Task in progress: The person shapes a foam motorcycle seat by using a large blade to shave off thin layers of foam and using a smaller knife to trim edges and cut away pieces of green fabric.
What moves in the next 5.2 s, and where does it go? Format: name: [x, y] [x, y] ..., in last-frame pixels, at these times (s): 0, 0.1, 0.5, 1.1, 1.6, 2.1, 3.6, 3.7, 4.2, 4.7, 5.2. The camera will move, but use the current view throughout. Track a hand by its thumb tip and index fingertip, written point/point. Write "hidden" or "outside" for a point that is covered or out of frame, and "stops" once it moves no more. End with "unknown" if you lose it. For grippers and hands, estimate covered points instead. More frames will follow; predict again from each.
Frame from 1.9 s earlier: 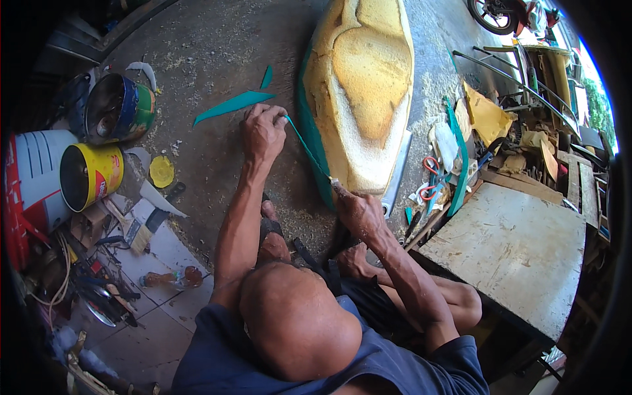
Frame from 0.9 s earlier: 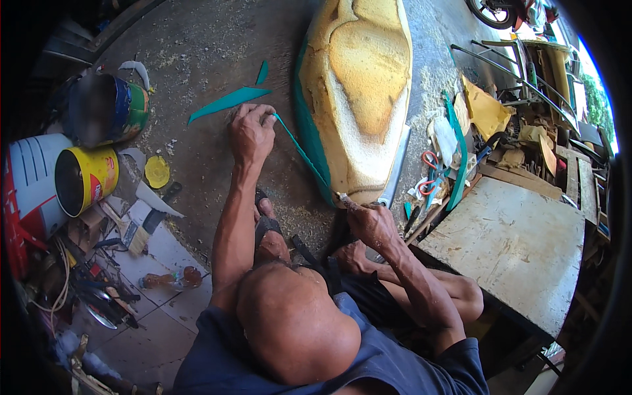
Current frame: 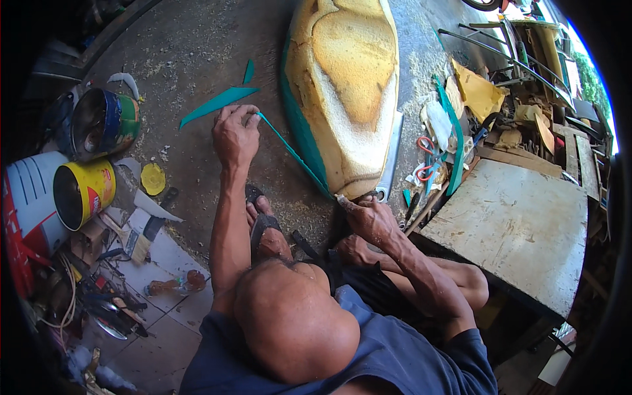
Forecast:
yellow foam motorcycle seat: [342, 84] [342, 84] [342, 84] [342, 84] [342, 84] [333, 68] [389, 106] [385, 106] [385, 112] [385, 111] [390, 105]
large wide metal blade: [392, 156] [392, 156] [392, 156] [392, 156] [392, 156] [392, 156] [403, 78] [403, 77] [397, 94] [411, 93] [412, 90]
small knife: [346, 203] [351, 207] [356, 215] [471, 195] [405, 195] [417, 193] hidden hidden [457, 209] stops
thin green strip: [292, 151] [300, 151] [272, 133] [255, 67] stops
left hand: [260, 117]/[257, 110] [258, 118]/[255, 111] [239, 120]/[235, 114] [255, 120]/[249, 108] [234, 53]/[224, 54] [256, 17]/[257, 19] [282, 173]/[360, 154] [285, 176]/[358, 153] [324, 178]/[387, 156] [357, 175]/[396, 161] [361, 172]/[400, 157]
right hand: [346, 210]/[344, 204] [346, 212]/[343, 204] [359, 217]/[352, 203] [472, 196]/[467, 191] [408, 203]/[404, 210] [407, 190]/[417, 188] [412, 121]/[417, 92] [404, 122]/[407, 91] [411, 138]/[417, 108] [414, 142]/[420, 112] [418, 142]/[423, 113]

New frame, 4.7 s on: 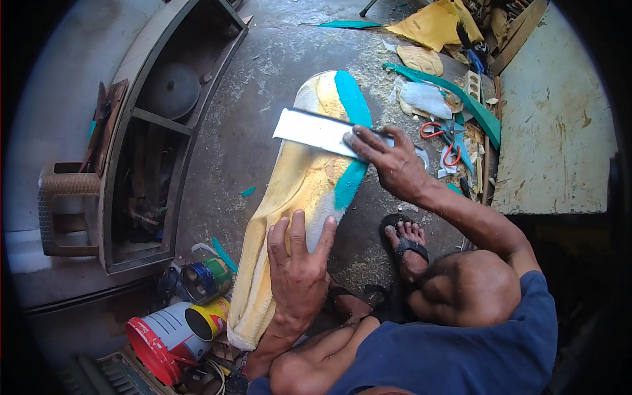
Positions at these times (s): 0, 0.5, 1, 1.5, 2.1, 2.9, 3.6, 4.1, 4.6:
yellow foam motorcycle seat: [298, 197] [300, 189] [299, 191] [293, 194] [293, 198] [292, 199] [293, 201] [294, 199] [284, 200]
large wide metal blade: [336, 136] [340, 128] [332, 141] [321, 156] [334, 120] [336, 118] [314, 139] [313, 142] [298, 167]
left hand: [312, 254]/[332, 222] [315, 249]/[335, 217] [312, 250]/[332, 219] [307, 247]/[328, 216] [313, 245]/[333, 214] [318, 241]/[331, 214] [319, 242]/[331, 215] [319, 247]/[336, 217] [304, 241]/[323, 212]
right hand: [373, 169]/[346, 150] [384, 160]/[357, 140] [379, 157]/[351, 139] [376, 164]/[345, 144] [367, 155]/[341, 137] [365, 162]/[336, 143] [360, 165]/[329, 151] [370, 155]/[337, 139] [360, 150]/[326, 135]

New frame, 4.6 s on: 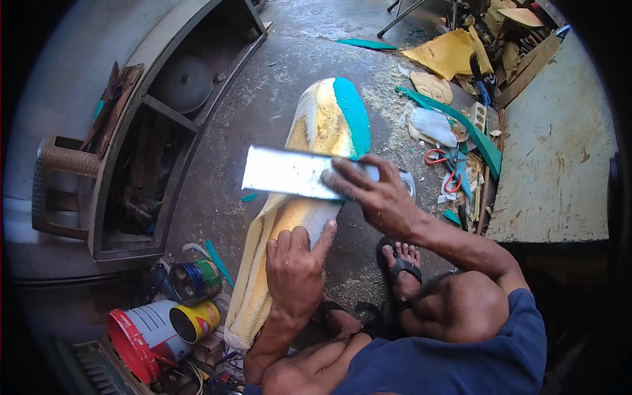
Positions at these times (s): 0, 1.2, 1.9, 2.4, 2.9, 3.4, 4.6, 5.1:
yellow foam motorcycle seat: [299, 205] [298, 193] [281, 188] [293, 197] [294, 210] [304, 205] [310, 197] [317, 218]
large wide metal blade: [314, 176] [368, 113] [335, 121] [331, 126] [308, 175] [344, 150] [421, 176] [369, 152]
left hand: [315, 248]/[338, 222] [299, 251]/[325, 222] [263, 252]/[283, 213] [274, 259]/[276, 214] [276, 254]/[294, 210] [286, 251]/[314, 214] [265, 226]/[249, 220] [294, 275]/[279, 275]
right hand: [377, 167]/[348, 148] [390, 153]/[366, 134] [382, 152]/[355, 130] [372, 151]/[344, 132] [366, 165]/[335, 150] [386, 173]/[354, 158] [412, 190]/[415, 185] [369, 164]/[369, 161]

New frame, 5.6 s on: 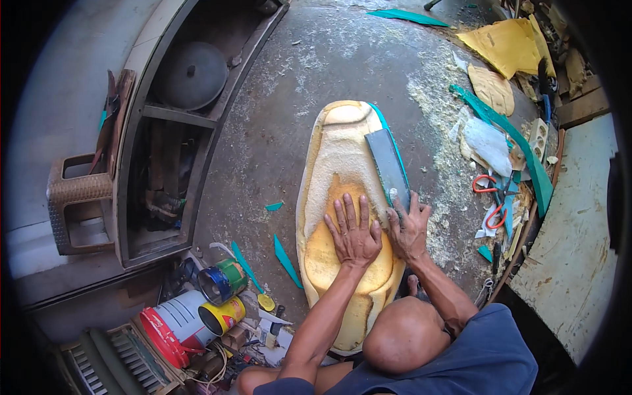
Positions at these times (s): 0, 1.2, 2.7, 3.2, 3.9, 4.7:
yellow foam motorcycle seat: [351, 225] [351, 225] [351, 225] [351, 225] [361, 220] [370, 224]
large wide metal blade: [390, 176] [381, 161] [383, 177] [356, 166] [319, 160] [314, 122]
left hand: [375, 221]/[362, 196] [371, 223]/[359, 197] [367, 217]/[351, 194] [367, 215]/[351, 198] [312, 231]/[299, 229] [306, 234]/[301, 234]
right hand: [387, 201]/[389, 184] [379, 183]/[381, 162] [383, 209]/[385, 191] [364, 192]/[362, 174] [341, 172]/[331, 159] [324, 167]/[314, 149]

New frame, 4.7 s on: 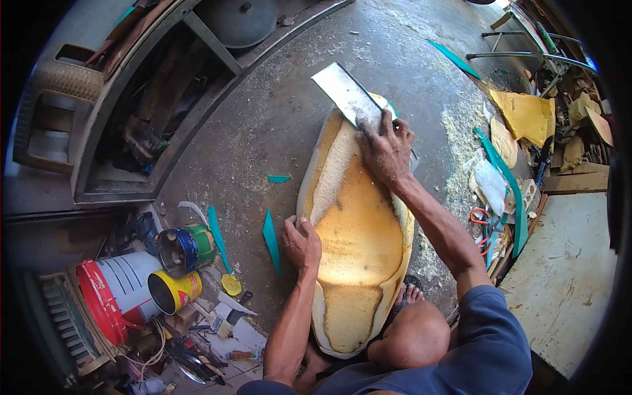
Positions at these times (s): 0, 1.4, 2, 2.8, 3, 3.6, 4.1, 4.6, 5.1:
yellow foam motorcycle seat: [357, 225] [344, 219] [373, 220] [379, 224] stops
large wide metal blade: [357, 106] [350, 120] [424, 109] [462, 110] [415, 148] [448, 121] [452, 115] [421, 149] [395, 191]
left hand: [300, 218]/[291, 217] [291, 219]/[286, 220] [334, 226]/[327, 231] [349, 243]/[338, 248] [351, 248]/[341, 251] [357, 259]/[340, 258] stops
right hand: [349, 152]/[346, 131] [356, 156]/[360, 139] [454, 157]/[449, 124] [459, 146]/[445, 122] [447, 166]/[431, 140] [441, 175]/[428, 147] [444, 177]/[428, 151] [437, 191]/[417, 170] [436, 194]/[418, 169]

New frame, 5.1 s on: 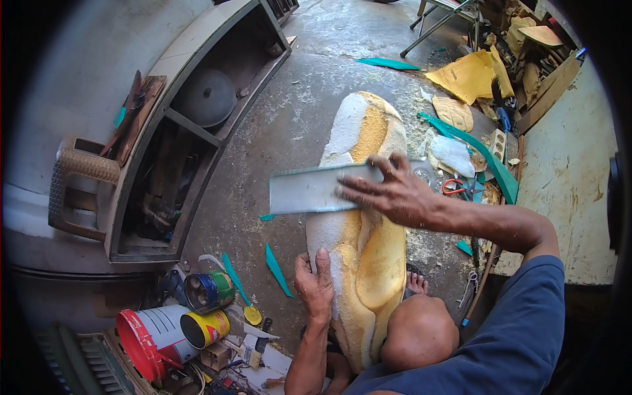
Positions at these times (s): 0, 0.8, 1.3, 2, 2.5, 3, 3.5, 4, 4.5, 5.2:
yellow foam motorcycle seat: [357, 227] [358, 228] [357, 231] [374, 225] [393, 224] [389, 227] [391, 229] [393, 226] [364, 229] [313, 237]
large wide metal blade: [336, 188] [335, 179] [344, 175] [408, 144] [430, 166] [420, 151] [399, 137] [414, 142] [452, 101] [320, 140]
left hand: [323, 249]/[319, 256] [323, 251]/[318, 257] [319, 255]/[317, 259] [347, 252]/[347, 251] [371, 246]/[372, 252] [379, 245]/[379, 256] [380, 247]/[377, 254] [376, 247]/[371, 256] [314, 243]/[322, 249] [325, 221]/[311, 202]
right hand: [372, 178]/[347, 164] [373, 171]/[343, 167] [391, 154]/[358, 163] [435, 166]/[405, 159] [450, 196]/[431, 179] [458, 195]/[444, 176] [449, 181]/[429, 160] [443, 182]/[422, 164] [461, 137]/[450, 118] [320, 163]/[324, 154]

